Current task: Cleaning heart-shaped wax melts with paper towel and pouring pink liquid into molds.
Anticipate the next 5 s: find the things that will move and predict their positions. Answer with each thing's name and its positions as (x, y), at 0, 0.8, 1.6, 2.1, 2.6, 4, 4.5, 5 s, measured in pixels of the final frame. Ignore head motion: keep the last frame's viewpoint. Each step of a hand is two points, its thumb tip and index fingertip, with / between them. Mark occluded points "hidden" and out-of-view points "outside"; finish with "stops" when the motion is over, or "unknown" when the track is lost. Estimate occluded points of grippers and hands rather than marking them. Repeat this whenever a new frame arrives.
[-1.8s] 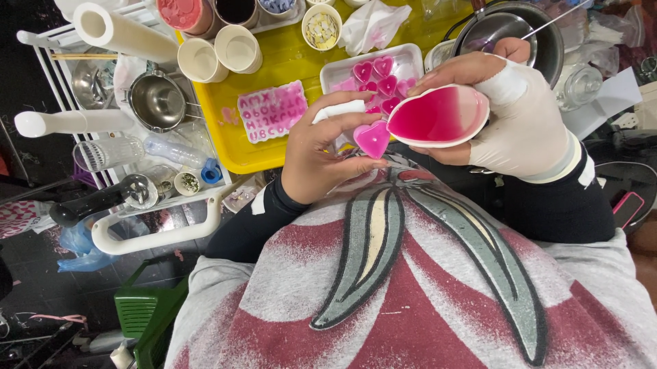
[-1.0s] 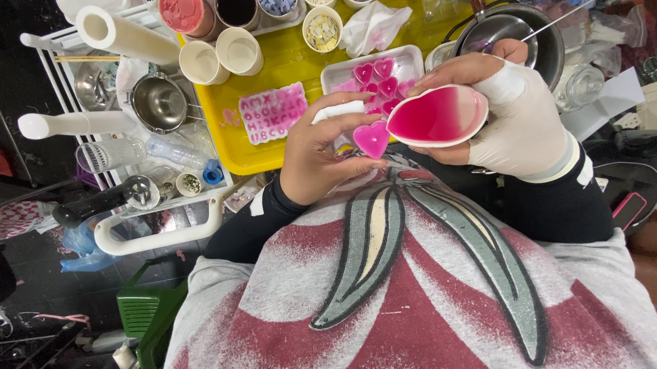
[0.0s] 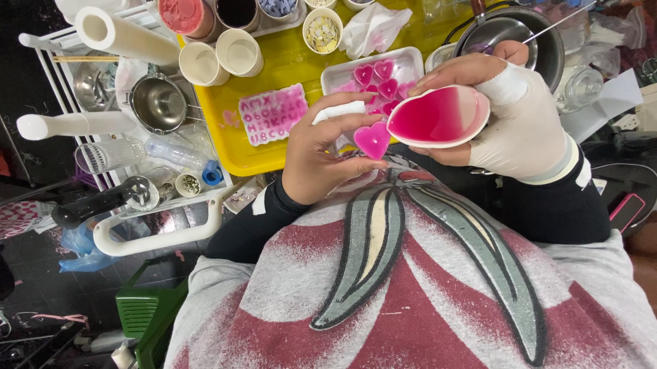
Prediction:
paper cup of pink wax: (438, 117) (456, 110) (351, 93) (286, 67) (281, 58) (298, 49) stops
pink heart-shaped wax mold: (372, 139) (370, 137) (295, 146) (271, 158) (276, 153) (365, 113) (386, 108) (410, 93)
folded white paper towel: (338, 111) (335, 110) (260, 130) (240, 145) (246, 139) (328, 95) (348, 92) (334, 90)
left hand: (385, 171)/(377, 120) (381, 169)/(374, 119) (318, 168)/(296, 127) (302, 176)/(272, 138) (306, 172)/(279, 133) (361, 135)/(362, 94) (384, 123)/(381, 90) (376, 124)/(362, 83)
right hand: (421, 151)/(436, 86) (431, 155)/(464, 76) (343, 117)/(354, 64) (294, 87)/(279, 46) (288, 81)/(272, 38) (354, 135)/(369, 85) (371, 120)/(395, 74) (391, 104)/(416, 70)

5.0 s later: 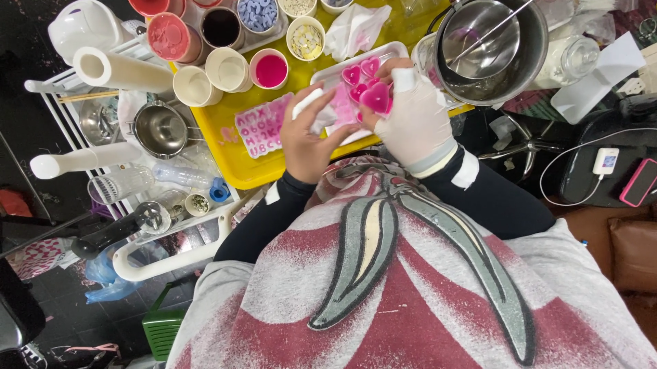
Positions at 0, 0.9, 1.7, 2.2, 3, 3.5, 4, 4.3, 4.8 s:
pink heart-shaped wax mold: (376, 98) hidden hidden hidden hidden (375, 59) stops
folded white paper towel: (307, 103) (274, 119) (279, 117) (283, 121) (295, 113) (386, 135) (436, 156) (446, 143) (449, 139)
left hand: (353, 130)/(333, 92) (320, 138)/(296, 108) (324, 137)/(302, 108) (324, 138)/(302, 110) (312, 126)/(317, 104) (377, 143)/(382, 99) (365, 102)/(368, 88) (371, 83)/(381, 74) (364, 88)/(375, 79)
right hand: (363, 110)/(381, 74) (380, 58)/(396, 27) (389, 56)/(397, 33) (382, 62)/(391, 31) (383, 65)/(387, 47) (384, 145)/(378, 113) (435, 160)/(437, 145) (447, 146)/(454, 131) (451, 140)/(460, 124)

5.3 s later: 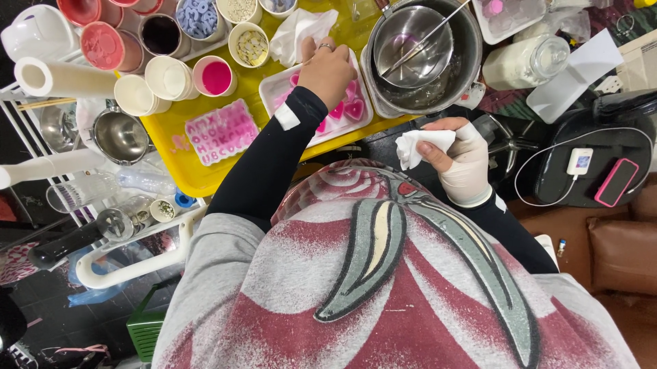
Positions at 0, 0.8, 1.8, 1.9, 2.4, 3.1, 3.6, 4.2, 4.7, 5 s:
pale pink heart-shaped wax mold: hidden hidden (335, 97) (328, 103) (282, 156) (288, 160) (292, 176) (298, 160) (290, 172) (288, 183)
folded white paper towel: (421, 146) (416, 143) (410, 145) (396, 150) (322, 143) (338, 145) (344, 132) (354, 130) (352, 161) (381, 161)
left hand: (340, 92)/(351, 81) (339, 83)/(338, 83) (333, 106)/(333, 85) (325, 117)/(322, 95) (304, 154)/(291, 126) (324, 168)/(323, 121) (335, 174)/(322, 133) (331, 161)/(308, 118) (330, 166)/(311, 122) (334, 176)/(320, 131)
right hand: (423, 146)/(430, 130) (418, 144)/(425, 129) (414, 144)/(421, 128) (400, 148)/(403, 132) (320, 132)/(307, 107) (339, 141)/(314, 113) (348, 151)/(322, 113) (343, 143)/(350, 120) (343, 165)/(346, 164) (353, 174)/(347, 167)

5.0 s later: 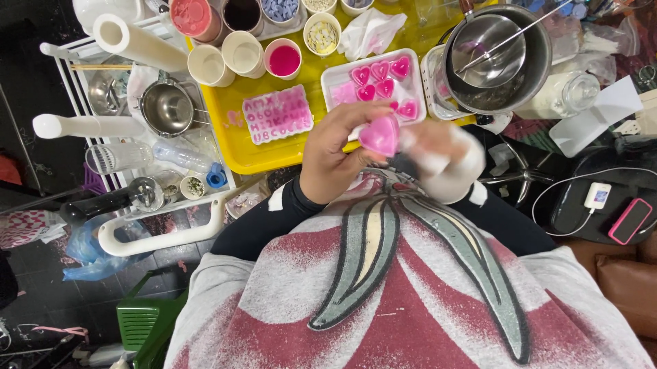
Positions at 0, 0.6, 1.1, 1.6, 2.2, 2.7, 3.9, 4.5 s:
pale pink heart-shaped wax mold: (379, 135) (402, 142) (405, 140) (382, 151) (390, 158) (391, 151) (392, 139) (390, 142)
folded white paper towel: (426, 154) (416, 131) (411, 169) (453, 101) (415, 123) (455, 127) (445, 109) (469, 125)
left hand: (388, 155)/(384, 109) (403, 164)/(411, 118) (398, 161)/(415, 117) (380, 172)/(382, 125) (368, 147)/(401, 149) (370, 144)/(403, 134) (375, 142)/(386, 126) (378, 155)/(405, 114)
right hand: (395, 163)/(393, 155) (428, 150)/(389, 115) (428, 150)/(384, 148) (439, 109)/(433, 91) (404, 139)/(387, 130) (424, 139)/(421, 130) (445, 108)/(451, 97) (476, 130)/(475, 112)

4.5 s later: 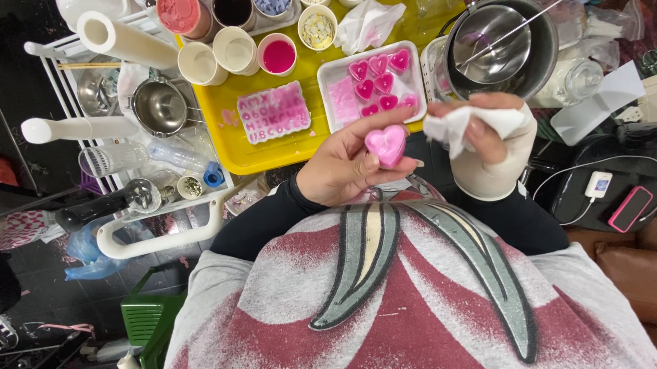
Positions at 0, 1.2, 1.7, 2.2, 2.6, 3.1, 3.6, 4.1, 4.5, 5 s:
pale pink heart-shaped wax mold: (386, 145) (376, 134) (374, 130) (390, 144) (401, 145) (381, 133) (370, 136) stops
folded white paper towel: (467, 125) (432, 172) (429, 120) (415, 126) (422, 123) (417, 147) (422, 152) (398, 153) (401, 169) (429, 161)
left hand: (374, 159)/(401, 115) (379, 159)/(383, 110) (355, 145)/(386, 106) (387, 156)/(397, 124) (404, 161)/(412, 123) (385, 154)/(386, 105) (378, 150)/(369, 116) (368, 141)/(374, 125) (372, 142)/(379, 126) (382, 150)/(369, 115)
right hand: (474, 130)/(472, 112) (428, 176)/(419, 158) (436, 121)/(439, 88) (420, 142)/(382, 114) (431, 133)/(401, 120) (430, 144)/(411, 138) (410, 176)/(418, 182) (396, 170)/(386, 167) (391, 164)/(392, 164) (420, 161)/(434, 164)

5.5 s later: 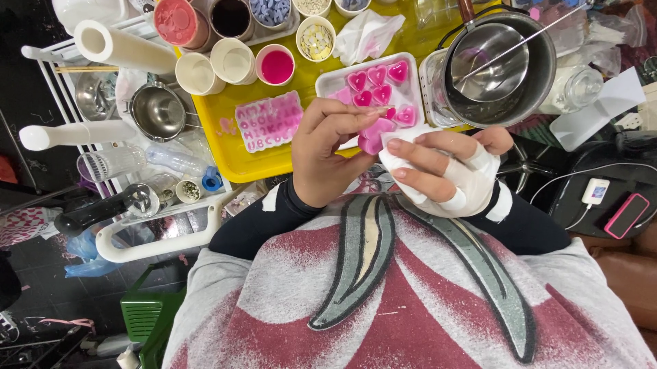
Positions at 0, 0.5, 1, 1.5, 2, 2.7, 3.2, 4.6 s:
paper cup of pink wax: (275, 66) (275, 66) (275, 66) (275, 66) (275, 66) (275, 66) (276, 61) (441, 139)
pale pink heart-shaped wax mold: (376, 134) (377, 135) (375, 141) (377, 144) (354, 139) (264, 173) (284, 175) (380, 174)
folded white paper towel: (402, 156) (393, 172) (417, 168) (412, 168) (404, 106) (279, 171) (302, 182) (381, 198)
left hand: (379, 147)/(374, 116) (375, 148)/(376, 120) (382, 151)/(373, 121) (387, 156)/(383, 122) (364, 160)/(359, 115) (270, 190)/(273, 157) (277, 191)/(300, 149) (367, 182)/(403, 171)
right hand: (397, 167)/(400, 168) (384, 166)/(393, 170) (402, 176)/(422, 177) (399, 164)/(404, 165) (411, 98)/(427, 81) (296, 88)/(290, 45) (282, 78)/(271, 30) (429, 180)/(450, 93)

